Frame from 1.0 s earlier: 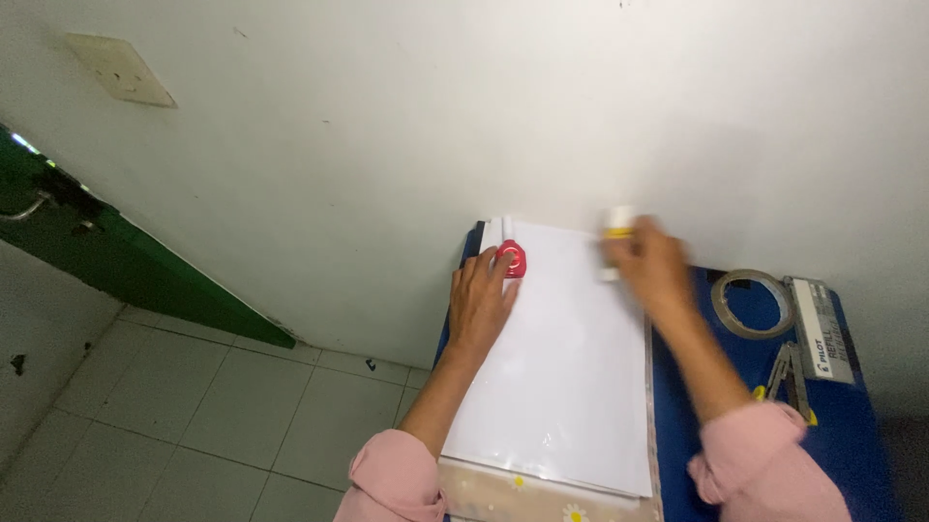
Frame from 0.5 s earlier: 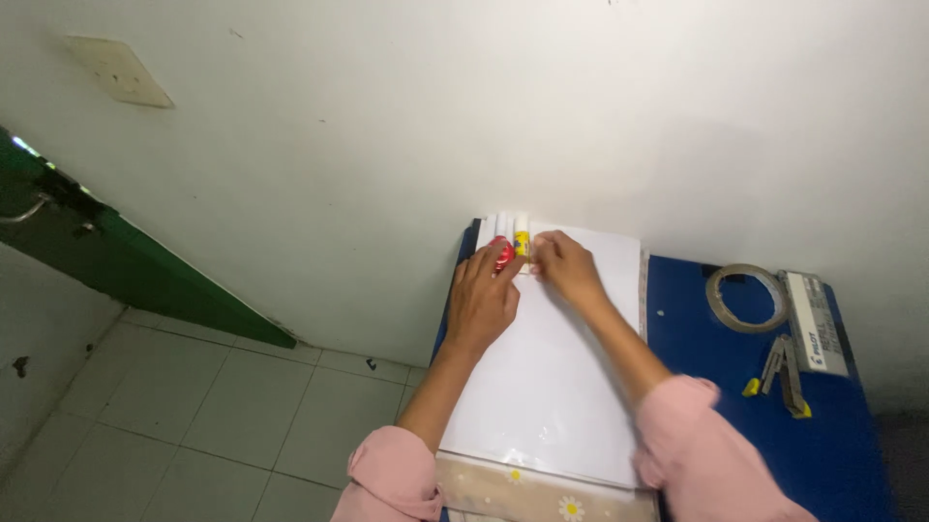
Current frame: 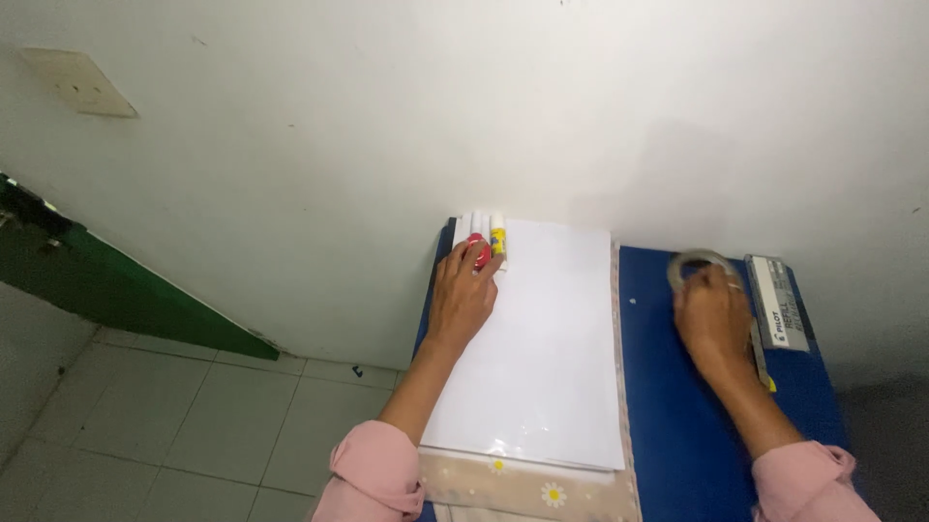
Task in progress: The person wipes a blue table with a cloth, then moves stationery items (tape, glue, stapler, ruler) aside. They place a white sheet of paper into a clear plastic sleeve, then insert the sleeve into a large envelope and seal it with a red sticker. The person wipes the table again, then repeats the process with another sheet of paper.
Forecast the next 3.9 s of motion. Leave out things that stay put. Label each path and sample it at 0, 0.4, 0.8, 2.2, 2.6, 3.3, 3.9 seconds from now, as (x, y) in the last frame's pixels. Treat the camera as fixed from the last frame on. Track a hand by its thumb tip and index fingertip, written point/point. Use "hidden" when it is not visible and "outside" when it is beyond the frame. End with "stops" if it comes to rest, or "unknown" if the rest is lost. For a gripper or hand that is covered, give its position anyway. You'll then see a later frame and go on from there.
roll of clear tape: (701, 277) (539, 250) stops
Pilot refill box: (777, 302) (777, 302) (777, 300) (586, 271) stops
metal stapler with yellow tips: (759, 357) (759, 357) (759, 357) (741, 342) (578, 338) (557, 325) (551, 324)
left hand: (487, 276)/(501, 259) (485, 277)/(500, 257) (492, 275)/(473, 238) (493, 276)/(495, 254) (518, 317)/(526, 307) (541, 335)/(543, 308) (507, 339)/(511, 319)
right hand: (681, 291)/(695, 285) (537, 281)/(534, 276) (735, 286)/(769, 267) (719, 346)/(762, 319) (572, 335)/(588, 306) (595, 302)/(584, 272) (547, 447)/(532, 424)

